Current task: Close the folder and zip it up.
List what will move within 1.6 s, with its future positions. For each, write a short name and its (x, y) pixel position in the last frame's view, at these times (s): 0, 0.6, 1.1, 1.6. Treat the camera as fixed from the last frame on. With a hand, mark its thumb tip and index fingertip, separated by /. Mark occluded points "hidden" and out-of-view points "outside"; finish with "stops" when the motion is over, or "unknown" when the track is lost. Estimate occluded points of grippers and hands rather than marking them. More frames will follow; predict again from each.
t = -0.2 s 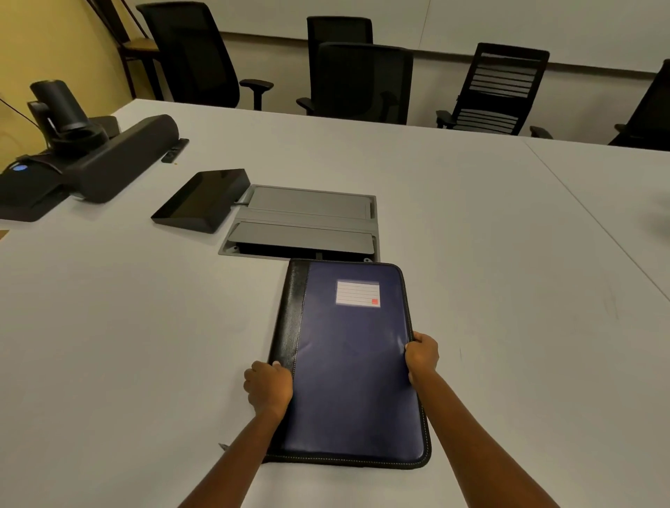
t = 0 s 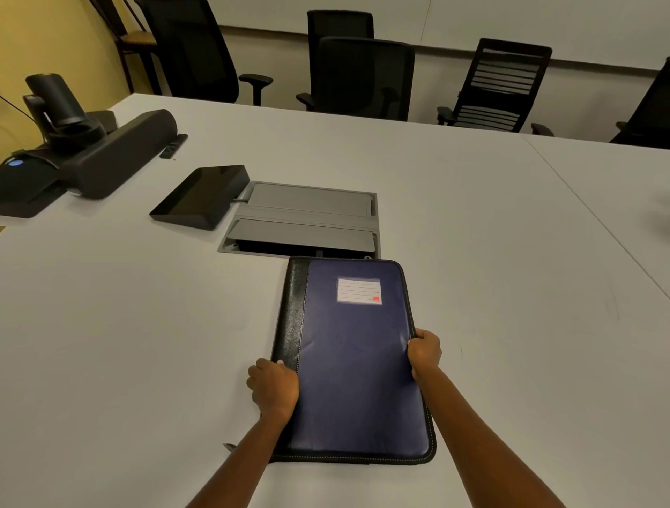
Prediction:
left hand: (277, 365)/(263, 369) (276, 358)/(268, 357) (345, 373)/(327, 341) (358, 384)/(340, 348)
right hand: (416, 343)/(408, 335) (411, 350)/(414, 339) (369, 373)/(384, 347) (378, 396)/(384, 359)

